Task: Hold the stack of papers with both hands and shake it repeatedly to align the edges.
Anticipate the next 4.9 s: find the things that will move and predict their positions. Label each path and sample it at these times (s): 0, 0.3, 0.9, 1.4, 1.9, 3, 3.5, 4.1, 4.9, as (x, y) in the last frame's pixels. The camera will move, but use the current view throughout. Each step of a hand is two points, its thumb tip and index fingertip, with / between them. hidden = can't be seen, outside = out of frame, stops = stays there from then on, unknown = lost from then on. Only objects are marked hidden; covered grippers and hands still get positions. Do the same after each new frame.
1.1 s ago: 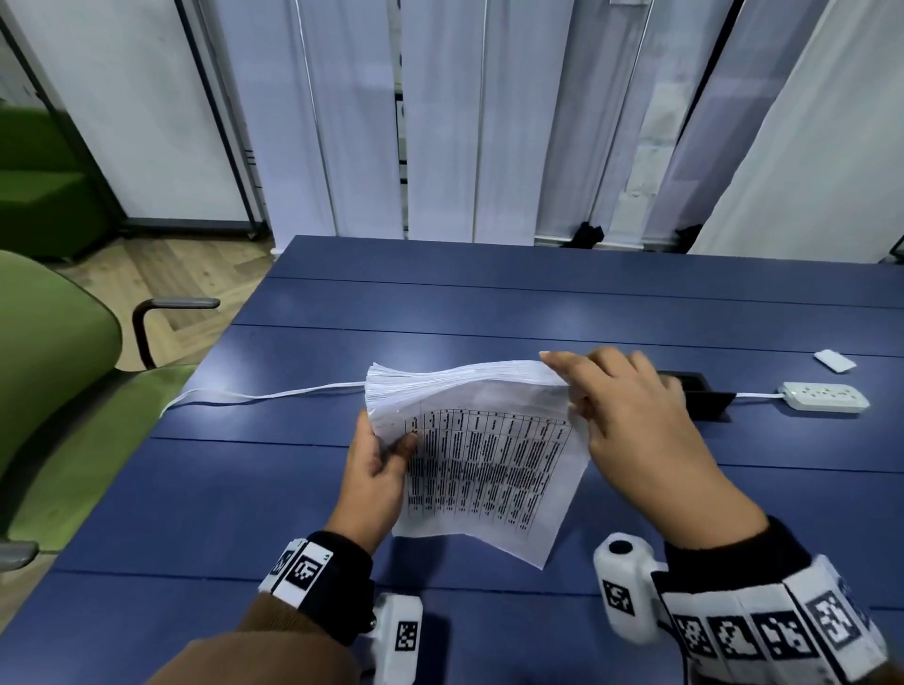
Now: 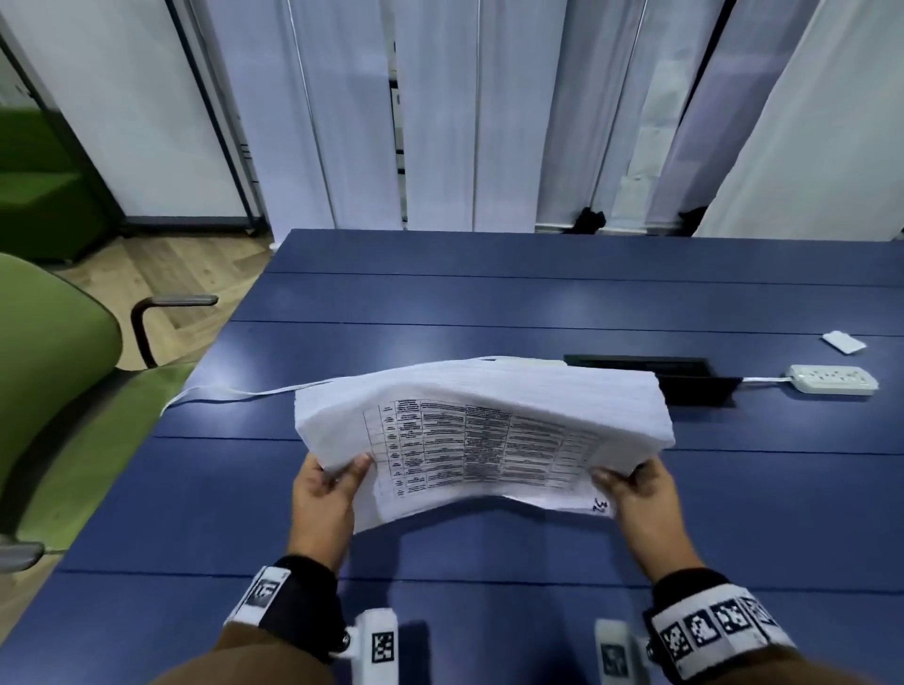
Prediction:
thick stack of printed papers: (484, 438) (472, 476) (473, 481) (470, 487) (479, 447) (480, 468) (482, 469) (488, 476) (478, 473)
left hand: (366, 461)/(362, 443) (380, 501)/(362, 468) (384, 519)/(369, 484) (370, 523)/(366, 489) (375, 473)/(362, 448) (392, 514)/(357, 460) (394, 508)/(368, 474) (396, 511)/(376, 468) (386, 504)/(381, 474)
right hand: (595, 475)/(602, 445) (567, 510)/(589, 465) (568, 498)/(607, 441) (574, 483)/(589, 439) (586, 459)/(606, 435) (573, 503)/(611, 450) (567, 492)/(602, 454) (576, 497)/(615, 453) (445, 496)/(466, 394)

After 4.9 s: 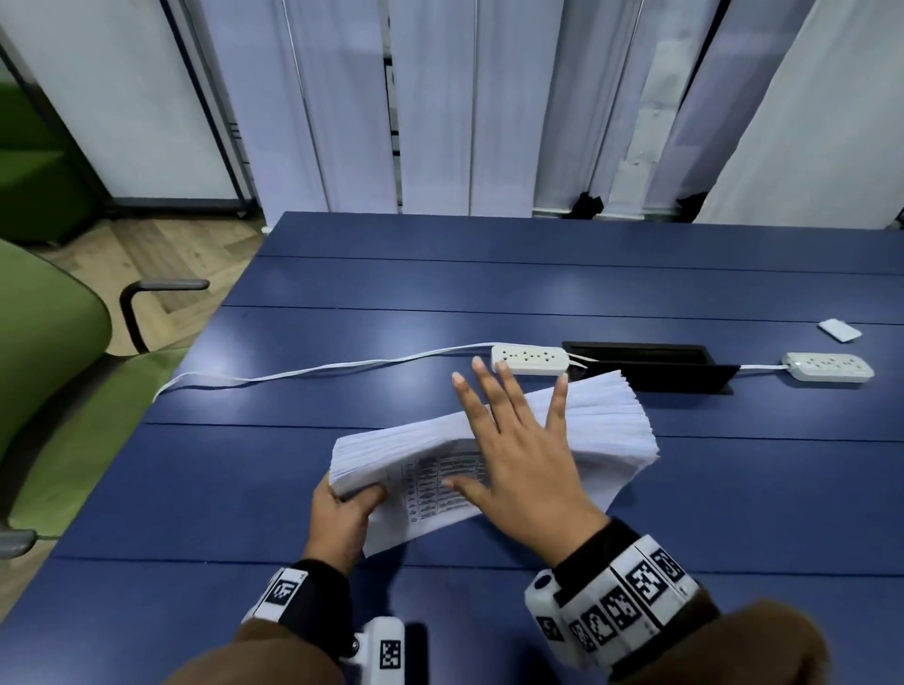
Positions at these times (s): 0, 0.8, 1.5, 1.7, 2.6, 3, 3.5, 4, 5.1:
thick stack of printed papers: (477, 460) (477, 461) (450, 404) (474, 402) (479, 421) (479, 419) (477, 414) (478, 410) (480, 399)
left hand: (384, 491)/(379, 461) (383, 494)/(381, 462) (408, 452)/(377, 418) (418, 412)/(407, 401) (442, 415)/(395, 368) (427, 426)/(397, 387) (424, 437)/(393, 399) (428, 440)/(392, 396) (402, 431)/(401, 438)
right hand: (445, 483)/(466, 381) (440, 465)/(461, 379) (515, 387)/(529, 376) (537, 396)/(549, 367) (525, 383)/(546, 330) (530, 392)/(566, 331) (534, 386)/(555, 339) (534, 381)/(577, 319) (544, 420)/(546, 397)

